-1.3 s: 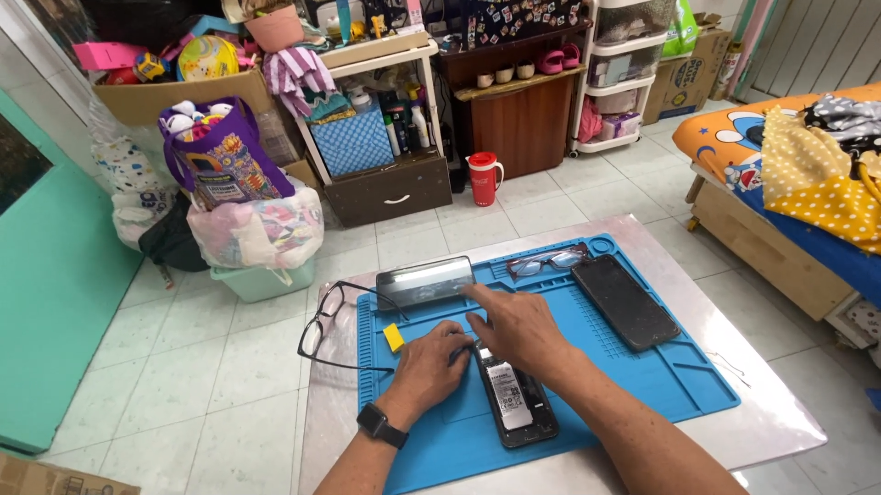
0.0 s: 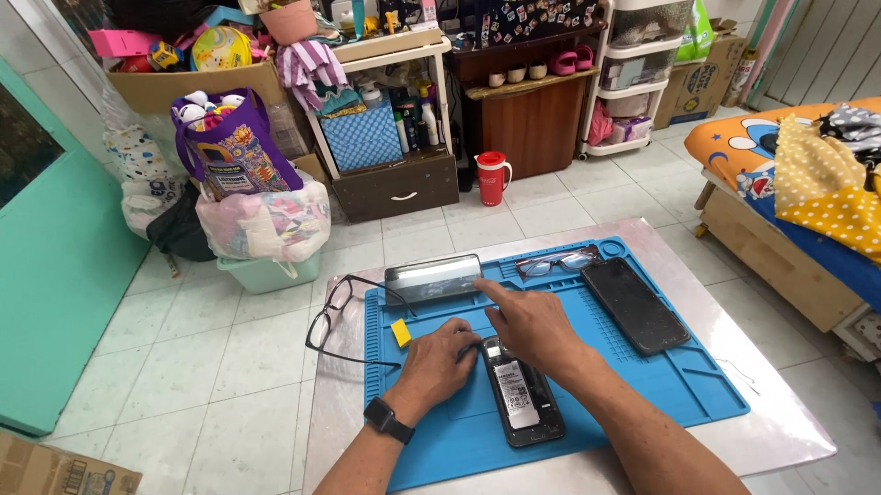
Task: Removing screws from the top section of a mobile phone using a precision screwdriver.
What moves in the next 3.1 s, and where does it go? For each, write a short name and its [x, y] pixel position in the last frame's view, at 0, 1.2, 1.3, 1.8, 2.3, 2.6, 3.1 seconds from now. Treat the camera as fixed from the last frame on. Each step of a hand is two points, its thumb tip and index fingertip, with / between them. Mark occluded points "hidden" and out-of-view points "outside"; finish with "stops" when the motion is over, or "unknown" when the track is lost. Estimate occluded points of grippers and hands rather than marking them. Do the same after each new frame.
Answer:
right hand: [492, 309]/[478, 281] [497, 322]/[458, 289] [491, 313]/[464, 286] [496, 311]/[468, 277] [494, 313]/[474, 276] [489, 319]/[475, 278] [494, 321]/[470, 283]

